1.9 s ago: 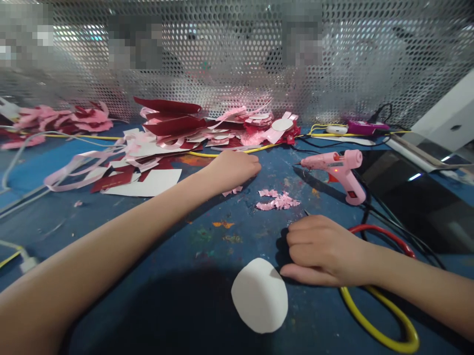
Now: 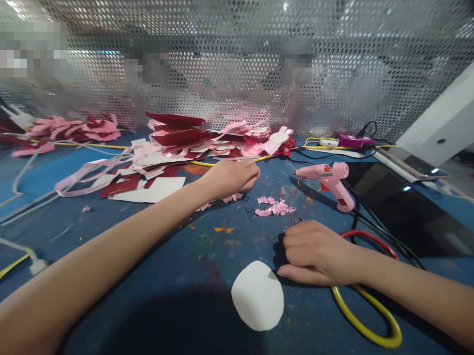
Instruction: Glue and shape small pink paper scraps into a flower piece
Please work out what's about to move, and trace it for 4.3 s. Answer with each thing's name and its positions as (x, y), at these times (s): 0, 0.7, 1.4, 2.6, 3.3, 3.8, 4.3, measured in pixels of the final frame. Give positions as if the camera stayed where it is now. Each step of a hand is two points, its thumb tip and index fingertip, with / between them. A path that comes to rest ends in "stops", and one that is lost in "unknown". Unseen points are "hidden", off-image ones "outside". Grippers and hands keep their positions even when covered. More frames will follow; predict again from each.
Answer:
pink hot glue gun: (330, 177) (330, 177) (330, 177) (340, 193) (311, 251) (305, 252) (305, 253)
left hand: (253, 177)/(251, 178) (188, 228)/(165, 239) (220, 189)/(222, 185) (260, 207)/(260, 206) (254, 209)/(252, 208) (258, 212)/(255, 211) (256, 215)/(255, 213)
right hand: (279, 273)/(303, 273) (279, 273)/(300, 276) (359, 178)/(366, 176) (331, 199)/(331, 191) (319, 233)/(306, 232) (314, 232)/(305, 238) (314, 233)/(307, 238)

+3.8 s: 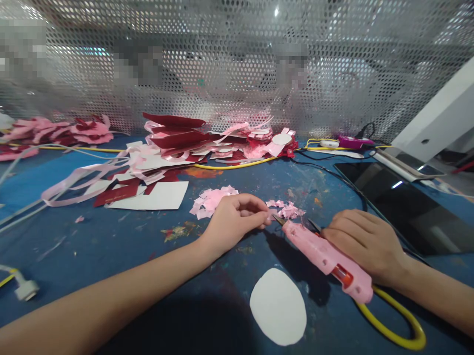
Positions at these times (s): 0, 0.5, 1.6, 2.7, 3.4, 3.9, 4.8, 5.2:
pink hot glue gun: (326, 256) (326, 257) (345, 184) stops
left hand: (272, 216)/(269, 215) (270, 219)/(268, 217) (268, 214)/(264, 213) (273, 217)/(266, 215) (280, 221)/(272, 218) (278, 221)/(272, 220) stops

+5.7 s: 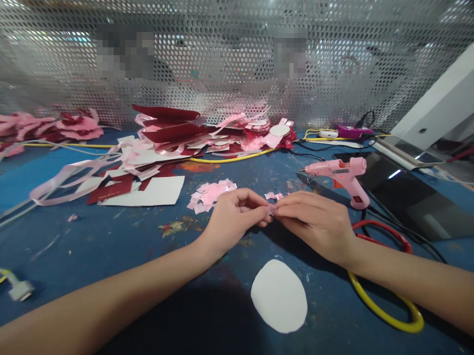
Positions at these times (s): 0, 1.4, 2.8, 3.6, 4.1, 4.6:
small pink paper scrap: (272, 210) (275, 211) (275, 227) hidden hidden hidden
left hand: (275, 212)/(269, 209) (270, 215)/(276, 217) (266, 229)/(269, 221) (275, 226)/(287, 219) (258, 191)/(259, 191) (262, 198)/(272, 186)
right hand: (282, 217)/(273, 220) (282, 217)/(288, 213) (283, 233)/(283, 242) (285, 218)/(292, 224) (288, 294)/(321, 306) (287, 333)/(312, 321)

